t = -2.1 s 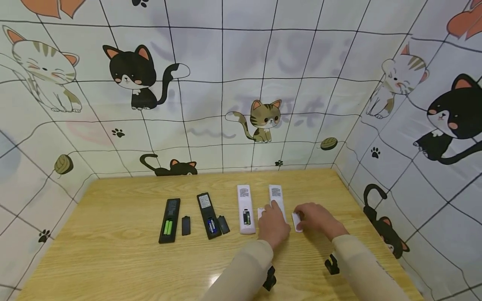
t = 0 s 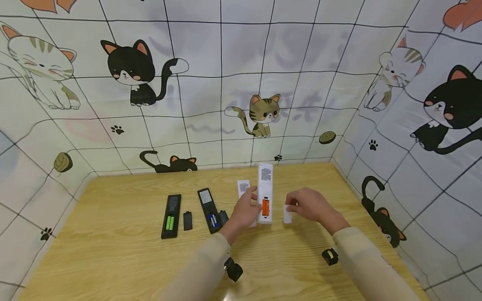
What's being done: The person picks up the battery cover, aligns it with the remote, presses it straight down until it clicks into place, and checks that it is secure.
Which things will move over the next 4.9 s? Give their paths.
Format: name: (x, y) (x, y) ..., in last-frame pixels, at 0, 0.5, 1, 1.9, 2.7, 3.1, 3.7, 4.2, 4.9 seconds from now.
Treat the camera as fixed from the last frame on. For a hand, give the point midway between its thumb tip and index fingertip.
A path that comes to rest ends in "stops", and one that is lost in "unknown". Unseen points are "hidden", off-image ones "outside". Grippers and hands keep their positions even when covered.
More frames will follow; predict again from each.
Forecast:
white remote with orange batteries: (265, 193) (240, 203) (232, 214) stops
white battery cover: (287, 214) (269, 217) (250, 228) (235, 234) stops
left hand: (263, 195) (239, 207) (231, 221) stops
right hand: (291, 209) (272, 212) (253, 223) (237, 229) (237, 227) (238, 226) (238, 226) (244, 219) (241, 224)

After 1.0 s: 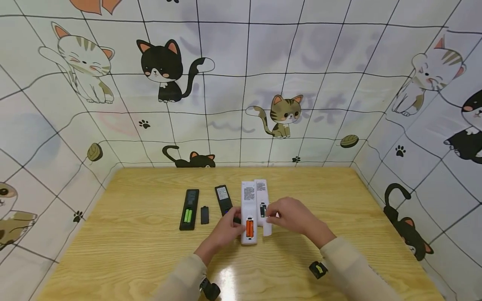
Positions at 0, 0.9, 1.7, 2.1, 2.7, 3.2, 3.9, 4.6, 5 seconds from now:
white battery cover: (267, 227) (252, 231) stops
right hand: (270, 222) (254, 227) (254, 225) (254, 224) (255, 224) (261, 218) (258, 223) stops

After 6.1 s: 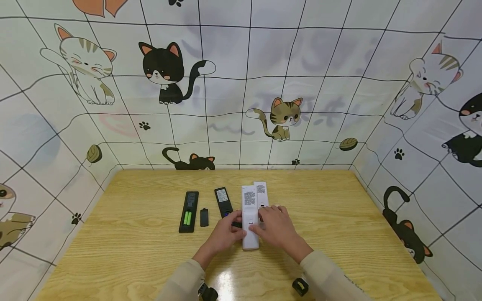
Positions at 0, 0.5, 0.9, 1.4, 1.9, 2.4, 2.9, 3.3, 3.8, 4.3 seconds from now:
white remote with orange batteries: (250, 217) (250, 218) (250, 217) (251, 218) (252, 218) (252, 218) (258, 214) (267, 211) (281, 208) (303, 207)
white battery cover: (251, 234) (251, 234) (251, 235) (251, 235) (251, 235) (252, 234) (255, 231) (263, 227) (278, 225) (302, 226)
left hand: (250, 222) (250, 222) (250, 223) (250, 222) (249, 222) (250, 223) (253, 218) (262, 215) (277, 212) (299, 212)
right hand: (258, 224) (258, 225) (257, 226) (257, 227) (258, 226) (258, 226) (263, 219) (276, 212) (294, 208) (317, 207)

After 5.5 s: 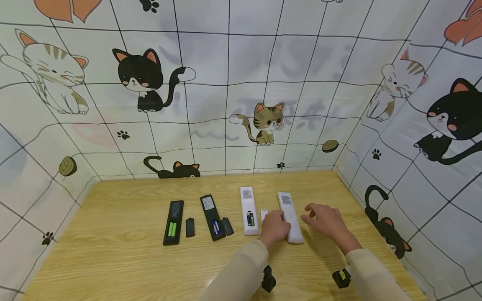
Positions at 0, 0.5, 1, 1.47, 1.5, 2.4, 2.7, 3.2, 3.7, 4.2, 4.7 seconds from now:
white remote with orange batteries: (290, 217) (285, 207) stops
left hand: (290, 225) (278, 211) (249, 203) (244, 202) (244, 202) (250, 202) (251, 205) (252, 207) (250, 203) (246, 199) (244, 198)
right hand: (306, 214) (298, 213) (277, 215) (270, 216) stops

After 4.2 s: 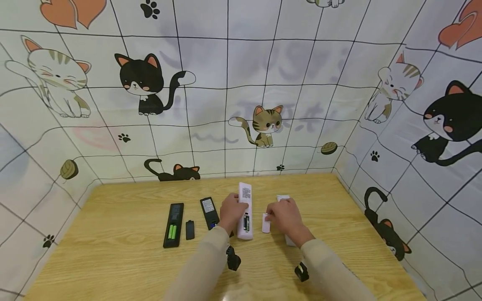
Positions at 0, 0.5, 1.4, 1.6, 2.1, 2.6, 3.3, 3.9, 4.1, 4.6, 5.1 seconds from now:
white remote with black batteries: (245, 211) (242, 213) (232, 223) stops
pinkish-white battery cover: (266, 222) (265, 223) (253, 231) (252, 232) (246, 235) (236, 239) stops
left hand: (246, 200) (243, 200) (233, 207) stops
right hand: (270, 218) (268, 218) (255, 225) (255, 226) (248, 229) (239, 232) (237, 233) (238, 233) (238, 233) (238, 232) (241, 227)

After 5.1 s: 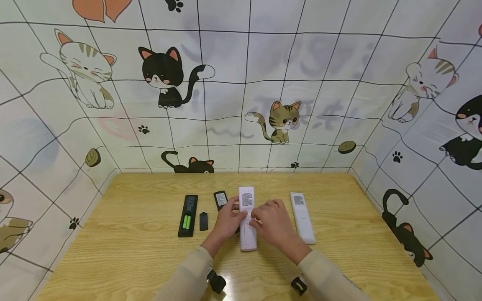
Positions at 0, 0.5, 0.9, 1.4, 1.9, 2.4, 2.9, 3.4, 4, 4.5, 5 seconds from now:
white remote with black batteries: (248, 217) (248, 218) (247, 218) (248, 218) (248, 219) (248, 219) (247, 219) (248, 219) (248, 220) (252, 217) (263, 214)
pinkish-white battery cover: (249, 235) (249, 236) (248, 236) (249, 236) (248, 236) (249, 237) (248, 238) (249, 237) (249, 238) (253, 235) (264, 230)
left hand: (248, 204) (248, 204) (248, 204) (248, 204) (248, 204) (249, 204) (247, 204) (248, 204) (249, 205) (252, 202) (263, 199)
right hand: (254, 222) (255, 220) (255, 223) (255, 219) (255, 223) (255, 225) (254, 223) (255, 226) (255, 226) (261, 221) (279, 215)

